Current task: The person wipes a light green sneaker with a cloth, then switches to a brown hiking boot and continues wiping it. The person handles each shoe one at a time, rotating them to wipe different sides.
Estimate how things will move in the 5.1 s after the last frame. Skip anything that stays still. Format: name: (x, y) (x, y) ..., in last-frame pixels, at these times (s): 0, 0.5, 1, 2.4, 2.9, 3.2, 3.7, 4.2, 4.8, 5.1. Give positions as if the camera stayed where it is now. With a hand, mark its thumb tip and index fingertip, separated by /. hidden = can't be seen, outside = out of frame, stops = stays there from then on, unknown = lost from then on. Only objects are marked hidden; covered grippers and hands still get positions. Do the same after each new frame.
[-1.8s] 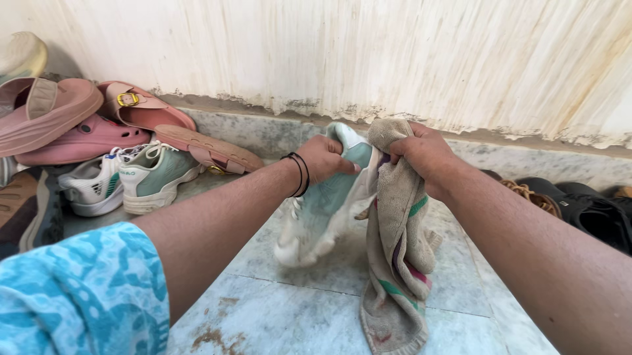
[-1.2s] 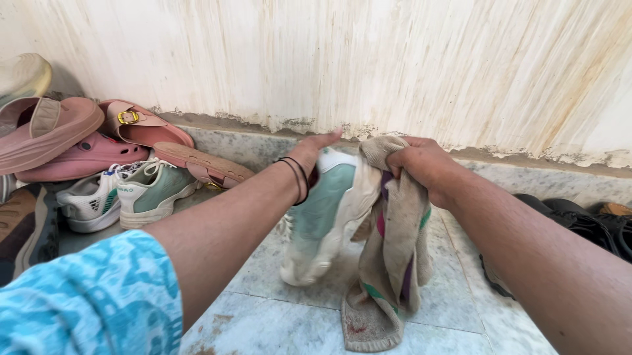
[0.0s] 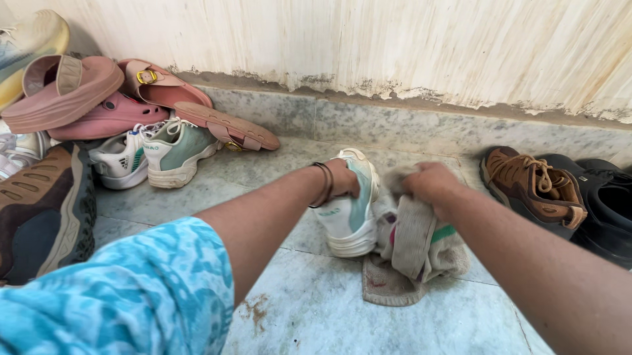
light green and white sneaker: (353, 204) (326, 211) (336, 208) (353, 216) (354, 214) (363, 212) (361, 208) (353, 206) (352, 195) (349, 180)
grey striped cloth: (413, 242) (383, 239) (412, 244) (432, 245) (430, 256) (457, 271) (451, 264) (426, 247) (460, 252) (429, 226)
left hand: (360, 195)/(357, 184) (347, 195)/(342, 187) (348, 198)/(345, 195) (365, 207)/(372, 192) (366, 206)/(372, 192) (353, 213)/(363, 201) (369, 165)/(363, 183) (352, 208)/(350, 208) (348, 164)/(345, 177) (363, 171)/(345, 165)
right hand: (401, 184)/(401, 178) (353, 197)/(360, 170) (397, 190)/(399, 178) (398, 178)/(394, 177) (397, 198)/(391, 191) (422, 200)/(414, 193) (403, 201)/(389, 189) (369, 185)/(355, 170) (426, 196)/(412, 189) (408, 150)/(401, 137)

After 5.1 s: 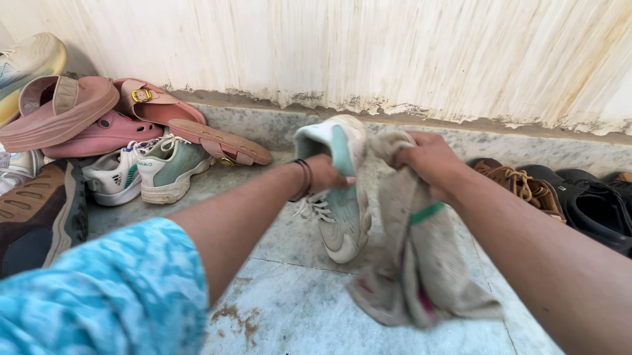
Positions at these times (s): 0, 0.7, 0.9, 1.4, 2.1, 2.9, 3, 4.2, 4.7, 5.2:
light green and white sneaker: (341, 192) (338, 190) (336, 189) (330, 189) (319, 170) (352, 225) (353, 226) (347, 227) (337, 230) (346, 229)
grey striped cloth: (417, 237) (390, 247) (392, 250) (392, 231) (386, 247) (419, 264) (421, 267) (428, 274) (406, 266) (428, 278)
left hand: (353, 184)/(337, 178) (357, 189)/(348, 183) (354, 185)/(345, 181) (348, 190)/(344, 191) (341, 181)/(334, 191) (355, 180)/(361, 189) (353, 182)/(359, 190) (352, 193)/(359, 196) (346, 173)/(357, 188) (358, 184)/(357, 195)
right hand: (395, 163)/(389, 151) (370, 186)/(365, 179) (373, 202)/(364, 197) (363, 163)/(359, 153) (363, 200)/(356, 190) (375, 200)/(373, 185) (382, 209)/(376, 189) (400, 219)/(397, 196) (364, 207)/(353, 193) (399, 216)/(392, 204)

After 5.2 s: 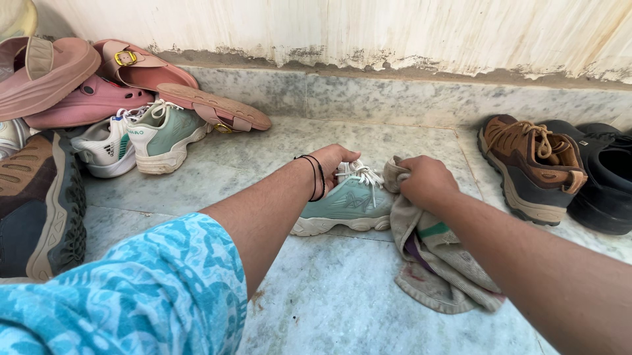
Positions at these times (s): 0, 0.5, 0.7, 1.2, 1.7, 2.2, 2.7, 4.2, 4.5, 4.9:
light green and white sneaker: (348, 199) (345, 199) (352, 198) (356, 198) (343, 201) (348, 203) (353, 194) (356, 201) (358, 201) (362, 195)
grey striped cloth: (434, 247) (415, 238) (425, 243) (437, 245) (421, 246) (425, 245) (445, 251) (436, 244) (440, 245) (441, 255)
left hand: (359, 152)/(359, 164) (365, 134)/(365, 154) (375, 159)/(359, 171) (361, 156)/(360, 168) (368, 162)/(364, 169) (371, 165)/(370, 176) (366, 158)/(359, 165) (374, 165)/(370, 171) (371, 163)/(356, 167) (367, 160)/(356, 165)
right hand: (404, 184)/(396, 172) (387, 182)/(381, 168) (410, 185)/(404, 165) (420, 186)/(419, 168) (391, 187)/(382, 173) (385, 176)/(382, 166) (410, 197)/(397, 188) (399, 172)/(392, 173) (409, 159)/(416, 168) (422, 172)/(424, 189)

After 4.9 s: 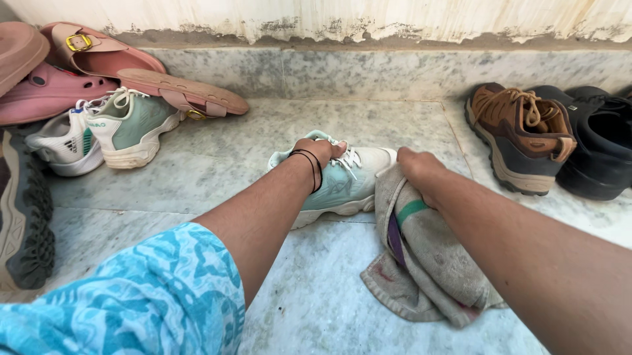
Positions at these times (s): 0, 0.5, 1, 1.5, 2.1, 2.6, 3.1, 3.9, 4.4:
light green and white sneaker: (341, 182) (358, 155) (359, 124) (376, 112) (371, 117) (321, 110) (311, 110) (343, 163) (345, 189)
grey striped cloth: (423, 242) (416, 222) (418, 214) (433, 187) (423, 200) (427, 199) (411, 207) (415, 219) (406, 222)
left hand: (345, 145)/(334, 150) (342, 114)/(351, 123) (357, 83)/(368, 87) (372, 67)/(383, 78) (383, 74)/(389, 86) (372, 133)/(358, 122) (333, 154)/(342, 144) (360, 113)/(367, 128) (363, 153)/(364, 157)
right hand: (402, 156)/(405, 174) (413, 115)/(408, 123) (394, 104)/(408, 95) (449, 68)/(458, 67) (422, 85)/(428, 95) (439, 92)/(446, 99) (370, 112)/(368, 99) (425, 132)/(438, 134) (398, 166)/(404, 144)

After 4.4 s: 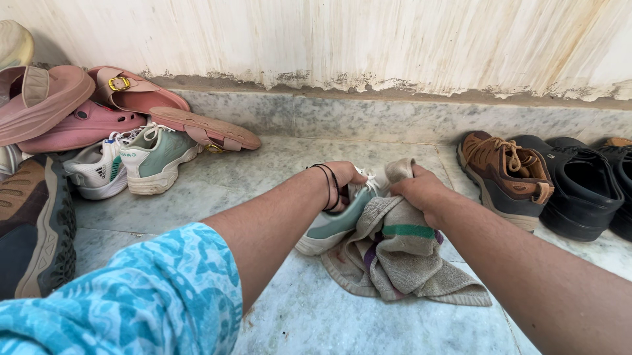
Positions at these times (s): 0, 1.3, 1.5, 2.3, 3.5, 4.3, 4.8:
light green and white sneaker: (346, 212) (344, 213) (344, 214) (335, 222) (334, 206) (327, 221) (328, 223)
grey striped cloth: (400, 242) (390, 242) (392, 244) (389, 252) (394, 259) (396, 250) (392, 255)
left hand: (362, 180)/(362, 184) (341, 153)/(360, 170) (340, 156)/(360, 171) (377, 186)/(361, 195) (346, 183)/(331, 154) (341, 190)/(333, 195) (362, 213)/(334, 182)
right hand: (391, 192)/(397, 173) (362, 185)/(356, 181) (368, 184)/(372, 175) (378, 184)/(382, 172) (370, 199)/(366, 191) (382, 159)/(381, 165) (368, 184)/(373, 171)

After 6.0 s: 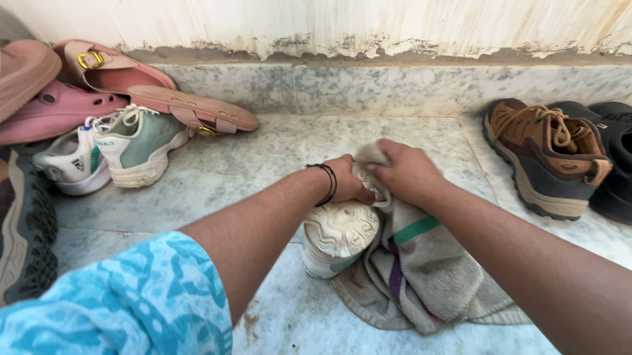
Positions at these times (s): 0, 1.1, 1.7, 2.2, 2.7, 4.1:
light green and white sneaker: (342, 219) (345, 216) (353, 211) (353, 211) (347, 212) (360, 220)
grey striped cloth: (420, 254) (423, 250) (430, 250) (425, 257) (423, 292) (427, 284)
left hand: (376, 206)/(355, 173) (381, 206)/(352, 171) (385, 206)/(352, 168) (388, 202)/(356, 171) (370, 178)/(348, 170) (341, 161)/(341, 167)
right hand: (371, 171)/(377, 158) (390, 161)/(387, 153) (430, 163)/(425, 151) (417, 170)/(406, 164) (382, 197)/(379, 187) (374, 188)/(364, 173)

